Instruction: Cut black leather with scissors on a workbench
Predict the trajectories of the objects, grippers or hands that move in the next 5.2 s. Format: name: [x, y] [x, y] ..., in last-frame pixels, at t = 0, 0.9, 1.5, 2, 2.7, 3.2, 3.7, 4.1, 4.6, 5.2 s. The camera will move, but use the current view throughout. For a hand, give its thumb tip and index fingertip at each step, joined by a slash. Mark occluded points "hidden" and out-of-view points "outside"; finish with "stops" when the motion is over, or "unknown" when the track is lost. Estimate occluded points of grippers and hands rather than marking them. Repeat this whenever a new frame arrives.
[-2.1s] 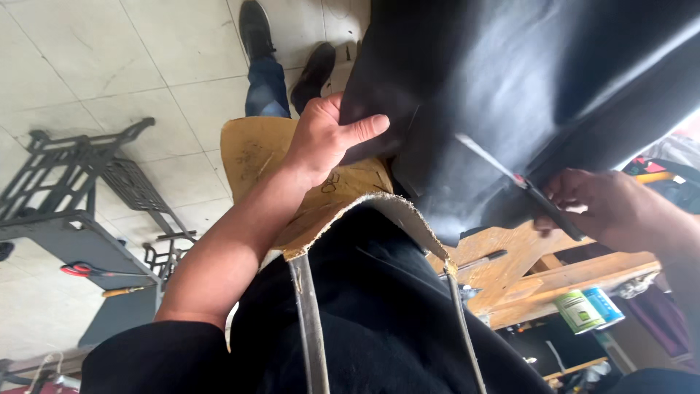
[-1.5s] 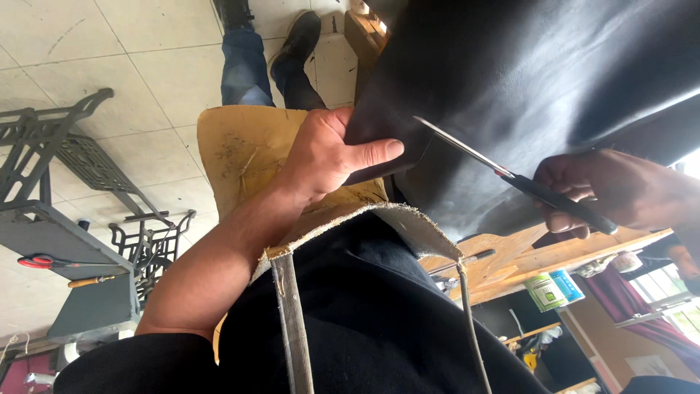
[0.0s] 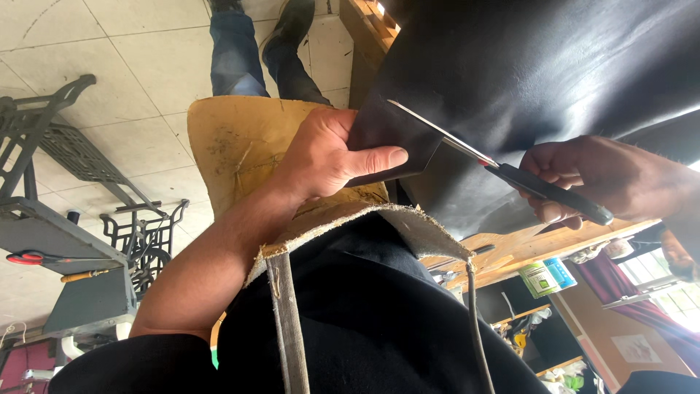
scissors with red and black handles: [489, 164] [489, 162] [492, 162] [492, 160] [482, 154] [482, 153] [474, 151] [475, 150] [464, 146] [463, 145]
large black leather sheet: [525, 82] [523, 81] [522, 84] [523, 77] [523, 76] [526, 74] [526, 71] [524, 70] [523, 69] [523, 63]
left hand: [402, 158]/[400, 141] [398, 156]/[396, 140] [396, 155]/[394, 141] [390, 135]/[347, 159] [386, 136]/[337, 158] [380, 130]/[355, 155] [375, 128]/[379, 138] [372, 128]/[367, 148] [373, 129]/[370, 150] [370, 129]/[353, 152]
right hand: [545, 201]/[529, 204] [531, 215]/[533, 200] [531, 213]/[535, 198] [530, 213]/[534, 198] [522, 205]/[521, 197] [524, 203]/[520, 195] [516, 203]/[514, 196] [512, 206]/[517, 195] [506, 200]/[509, 192] [508, 197]/[509, 191]

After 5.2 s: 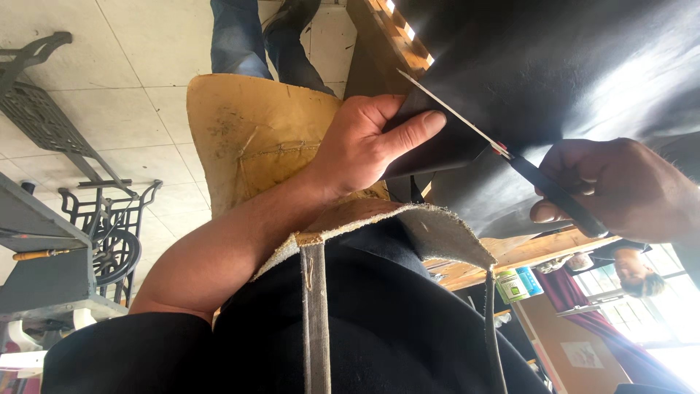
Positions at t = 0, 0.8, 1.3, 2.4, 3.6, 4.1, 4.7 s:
scissors with red and black handles: [501, 150] [498, 148] [483, 141] [571, 386] hidden [470, 293] [437, 315]
large black leather sheet: [558, 77] [558, 77] outside stops
notched black leather piece: hidden [436, 148] [441, 167] outside [496, 248] [498, 265] [470, 288]
left hand: [438, 123]/[411, 145] [439, 127]/[438, 140] [439, 150]/[434, 160] outside [497, 269]/[475, 236] [484, 270]/[473, 254] [521, 272]/[527, 264]
right hand: [542, 207]/[544, 201] [527, 212]/[552, 199] [515, 206]/[537, 193] [539, 373]/[550, 352] unknown

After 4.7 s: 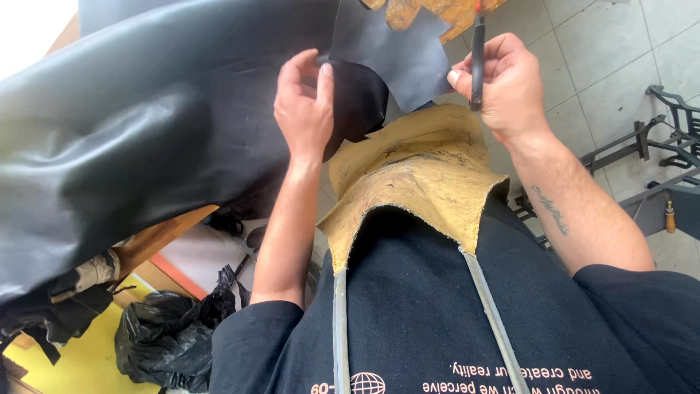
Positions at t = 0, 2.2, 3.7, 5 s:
notched black leather piece: [396, 53] outside [375, 41] [387, 51]
left hand: [329, 69]/[321, 57] [332, 18]/[322, 5] [341, 82]/[338, 79] [342, 86]/[336, 70]
right hand: [449, 76]/[472, 64] outside/[493, 1] [434, 45]/[439, 38] [445, 59]/[448, 52]

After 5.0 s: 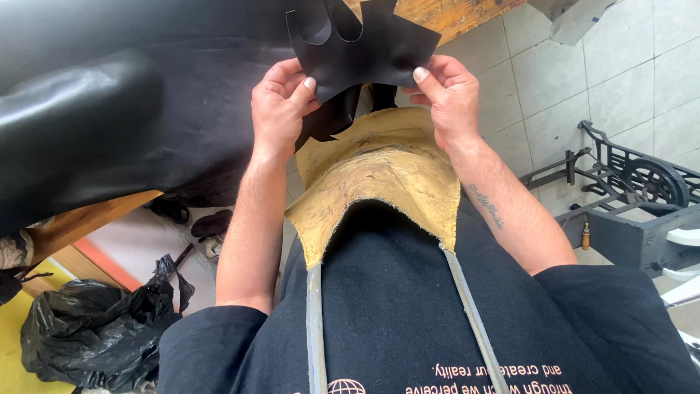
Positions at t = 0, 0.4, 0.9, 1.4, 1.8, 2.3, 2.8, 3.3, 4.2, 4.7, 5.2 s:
notched black leather piece: [361, 53] [365, 49] [360, 54] [365, 62] [414, 42] outside outside outside outside stops
left hand: [312, 80]/[307, 63] [309, 61]/[310, 64] [304, 62]/[305, 65] [307, 63]/[310, 65] [353, 36]/[361, 25] outside outside outside outside outside outside
right hand: [415, 70]/[419, 64] [419, 53]/[423, 54] [423, 52]/[428, 55] [430, 57]/[432, 60] [457, 44]/[450, 40] outside outside outside outside unknown

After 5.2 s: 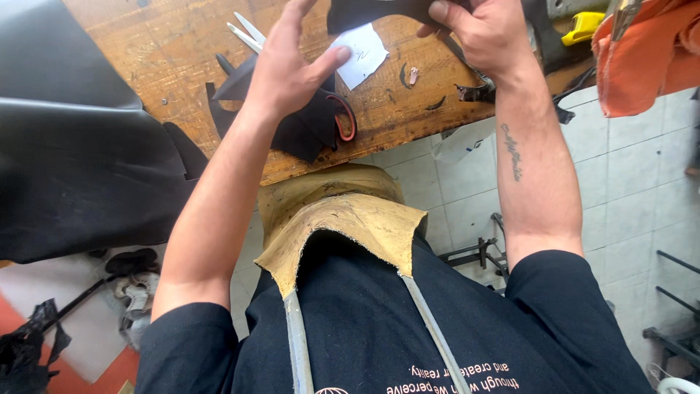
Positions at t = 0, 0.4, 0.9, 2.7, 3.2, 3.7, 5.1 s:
curved black leather strip: [301, 123] [301, 123] [301, 123] [301, 123] [276, 111] [288, 105] [404, 23]
worn curved leather template: [388, 9] [402, 42] [387, 61] [399, 30] [399, 30] [399, 30] [403, 21]
left hand: [347, 49]/outside [358, 43]/[349, 37] [338, 54]/[330, 56] [247, 33]/[233, 51] [257, 87]/[231, 52] [264, 91]/[263, 89] [361, 24]/[352, 27]
right hand: [430, 2]/outside [445, 28]/[442, 28] [429, 50]/[419, 55] unknown

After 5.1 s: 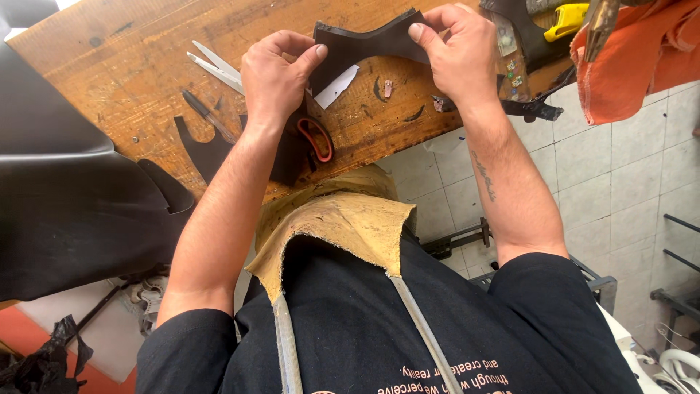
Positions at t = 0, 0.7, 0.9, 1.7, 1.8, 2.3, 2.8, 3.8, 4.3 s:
curved black leather strip: [366, 46] [368, 42] [368, 40] [368, 55] [368, 66] [357, 123] [356, 188] [363, 191] [365, 188]
worn curved leather template: [369, 37] [368, 37] [368, 36] [368, 50] [368, 63] [358, 117] [358, 181] [362, 182] [364, 178]
left hand: [323, 46]/[315, 49] [318, 40]/[311, 44] [323, 36]/[307, 20] [325, 35]/[334, 36] [325, 46]/[333, 44] [327, 105]/[336, 104] [324, 161]/[334, 150] [343, 209]/[327, 159] [336, 203]/[324, 158]
right hand: [413, 25]/[419, 25] [410, 27]/[417, 8] [410, 29]/[418, 5] [410, 34]/[413, 26] [412, 40]/[410, 38] [401, 98]/[391, 101] [397, 164]/[390, 164] [404, 176]/[406, 166] [405, 173]/[412, 164]

